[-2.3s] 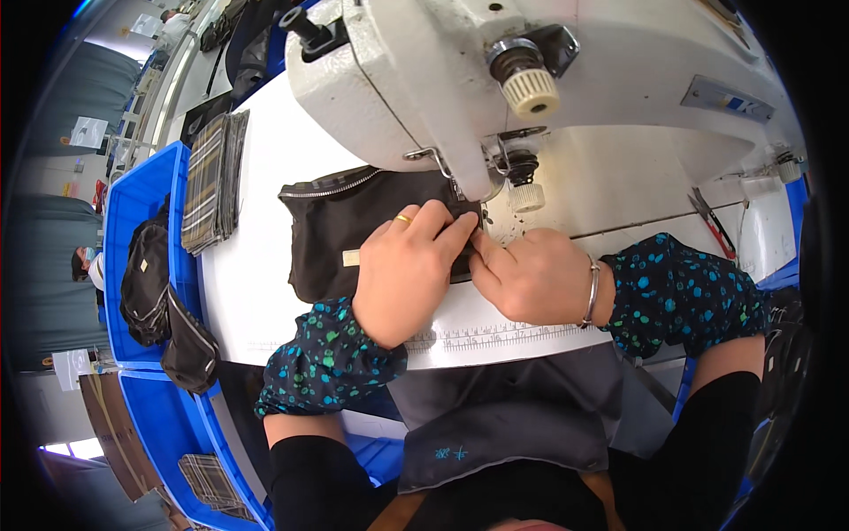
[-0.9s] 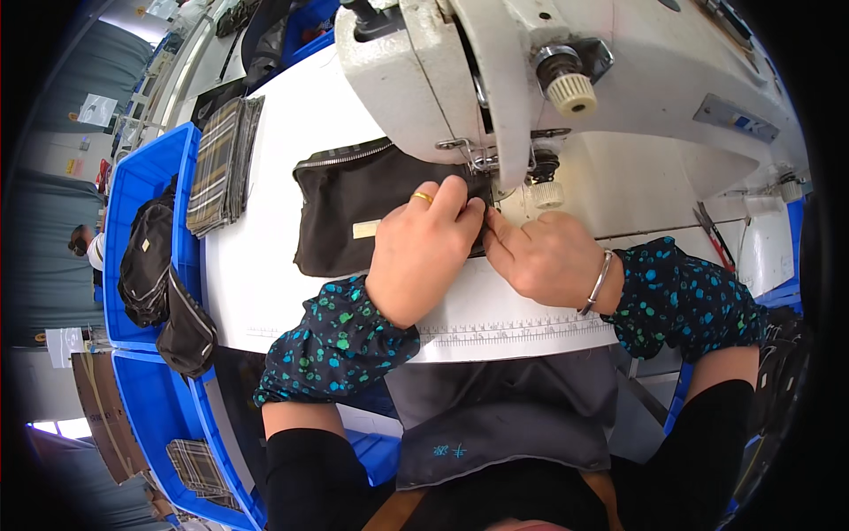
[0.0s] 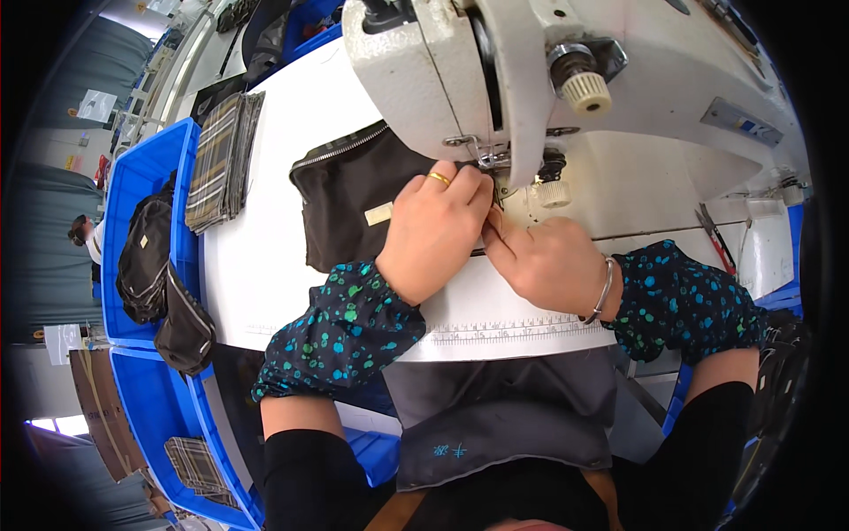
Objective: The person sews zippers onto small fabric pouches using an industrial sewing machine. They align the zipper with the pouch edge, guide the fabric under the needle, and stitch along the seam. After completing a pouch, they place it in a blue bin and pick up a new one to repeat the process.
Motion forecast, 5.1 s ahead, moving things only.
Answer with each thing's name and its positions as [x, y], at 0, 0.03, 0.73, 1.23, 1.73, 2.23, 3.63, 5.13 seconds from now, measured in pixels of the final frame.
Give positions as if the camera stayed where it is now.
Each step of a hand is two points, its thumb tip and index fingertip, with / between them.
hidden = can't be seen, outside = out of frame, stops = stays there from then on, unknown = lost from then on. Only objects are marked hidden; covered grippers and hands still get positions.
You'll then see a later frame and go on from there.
black zippered pouch: [378, 199] [379, 198] [383, 206] [384, 206] [373, 190] [374, 183] [405, 262] [425, 274]
left hand: [471, 216]/[488, 184] [469, 215]/[488, 182] [469, 235]/[481, 208] [471, 241]/[484, 213] [460, 211]/[481, 182] [463, 208]/[477, 180] [453, 239]/[465, 197] [491, 240]/[484, 203]
right hand: [508, 257]/[500, 233] [508, 255]/[500, 231] [503, 274]/[489, 241] [502, 276]/[488, 246] [507, 282]/[490, 255] [507, 281]/[489, 255] [487, 297]/[485, 282] [515, 294]/[512, 265]

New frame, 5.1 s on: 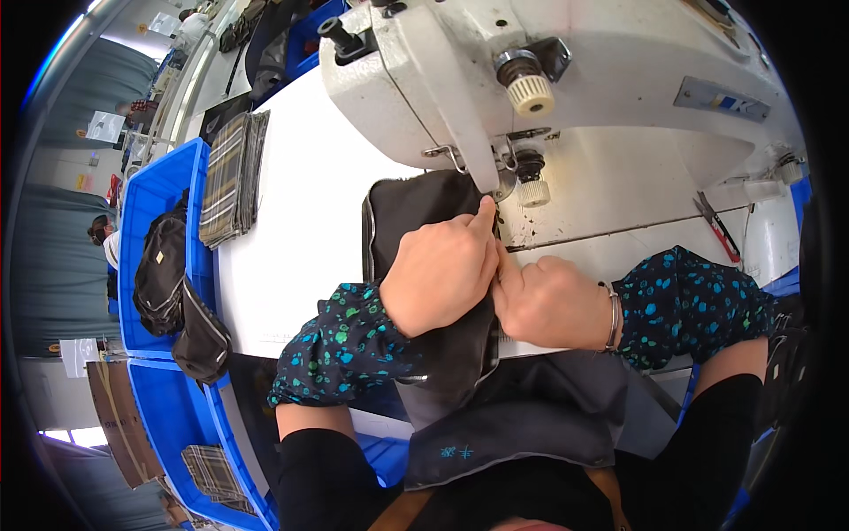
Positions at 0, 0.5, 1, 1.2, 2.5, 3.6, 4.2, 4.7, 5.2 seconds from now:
black zippered pouch: [427, 279] [432, 260] [432, 259] [434, 258] [418, 194] [421, 199] [411, 175] [410, 181] [392, 173]
left hand: [489, 243]/[481, 207] [455, 294]/[490, 270] [469, 310]/[484, 286] [469, 307]/[475, 296] [475, 264]/[468, 213] [465, 278]/[477, 259] [453, 236]/[479, 211] [459, 245]/[479, 212] [434, 201]/[460, 183]
right hand: [516, 295]/[512, 267] [520, 331]/[529, 311] [518, 334]/[529, 313] [521, 338]/[528, 316] [493, 255]/[480, 232] [513, 281]/[518, 273] [521, 229]/[522, 222] stops

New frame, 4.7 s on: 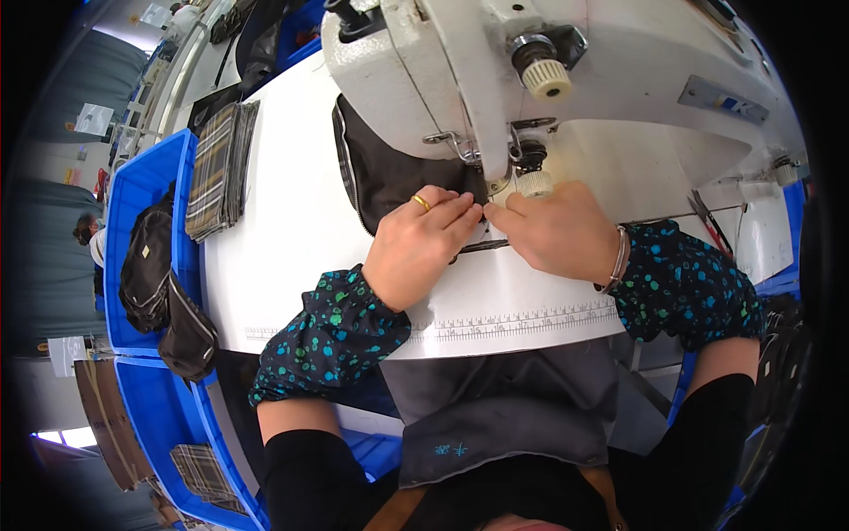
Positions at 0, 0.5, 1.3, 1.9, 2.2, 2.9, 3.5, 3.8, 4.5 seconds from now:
black zippered pouch: [405, 173] [383, 165] [410, 247] hidden hidden [752, 441] stops
plaid fabric panel: [215, 169] [215, 169] [215, 169] [215, 169] [215, 169] [215, 169] [215, 169] [217, 168] [360, 243]
left hand: [452, 239]/[473, 205] [428, 194]/[454, 176] [473, 324]/[506, 301] [521, 370]/[531, 367] [503, 339]/[512, 335] [460, 307]/[459, 294] [242, 184]/[235, 187] [238, 180]/[233, 184] [431, 232]/[433, 224]
right hand: [513, 229]/[511, 223] [515, 224]/[514, 219] [480, 246]/[475, 220] [763, 390]/[776, 352] [769, 333]/[787, 310] [763, 327]/[784, 307] [748, 306]/[755, 289] [734, 307]/[742, 290] [505, 317]/[482, 294]

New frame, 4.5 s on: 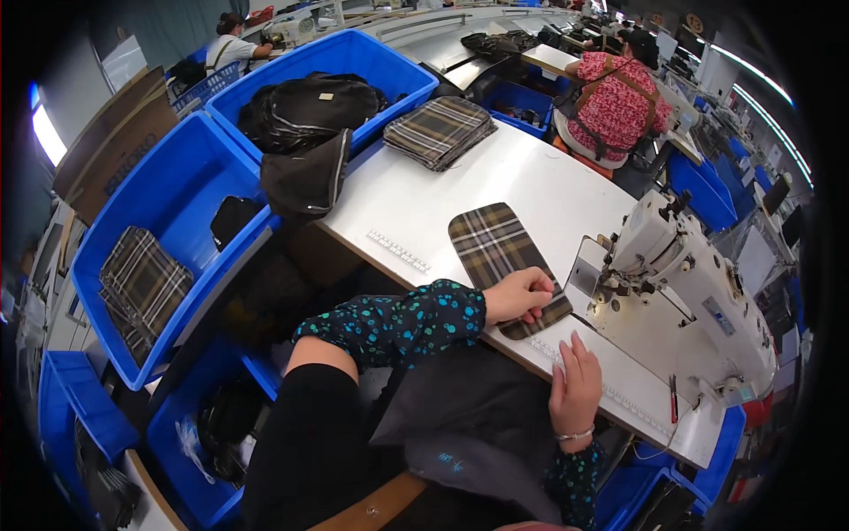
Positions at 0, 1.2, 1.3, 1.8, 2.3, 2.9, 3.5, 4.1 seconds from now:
plaid fabric panel: [507, 265] [520, 284] [518, 282] [518, 281] [518, 281] [518, 281] [518, 281] [521, 297]
black zippered pouch: [305, 178] [389, 93] [452, 177] [497, 384] [487, 417] [532, 365] [533, 270] [543, 277]
left hand: [551, 296]/[549, 294] [340, 106]/[351, 105] [360, 183]/[366, 174] [435, 338]/[425, 344] [484, 440]/[486, 438] [391, 321]/[406, 302] [550, 260]/[557, 245] [576, 285]/[571, 276]
right hand: [556, 369]/[563, 344] [544, 338]/[559, 311] [531, 352]/[564, 310] [541, 446]/[547, 432] [491, 449]/[503, 443] [590, 428]/[604, 416] [552, 342]/[553, 329] [551, 355]/[557, 340]

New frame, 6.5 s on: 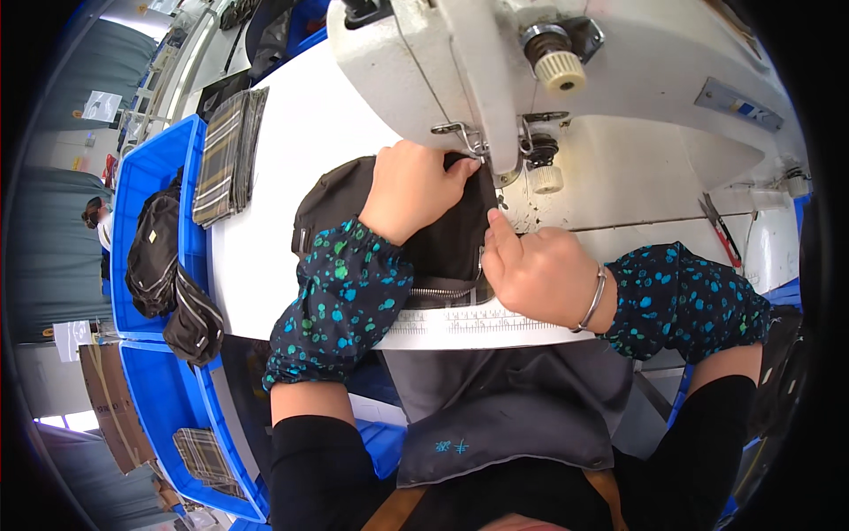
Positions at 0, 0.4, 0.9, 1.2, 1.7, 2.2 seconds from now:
plaid fabric panel: [411, 246] [413, 240] [414, 237] [410, 223] [403, 225] [402, 231]
black zippered pouch: [398, 228] [399, 224] [402, 220] [398, 209] stops
left hand: [469, 165]/[460, 152] [475, 161]/[463, 143] [476, 157]/[462, 144] [462, 141]/[456, 127] [466, 265]/[486, 219] [483, 241]/[488, 223]
right hand: [502, 262]/[509, 248] [510, 255]/[512, 236] [509, 256]/[513, 240] [504, 245]/[512, 234] [513, 285]/[515, 262] [512, 291]/[508, 264]

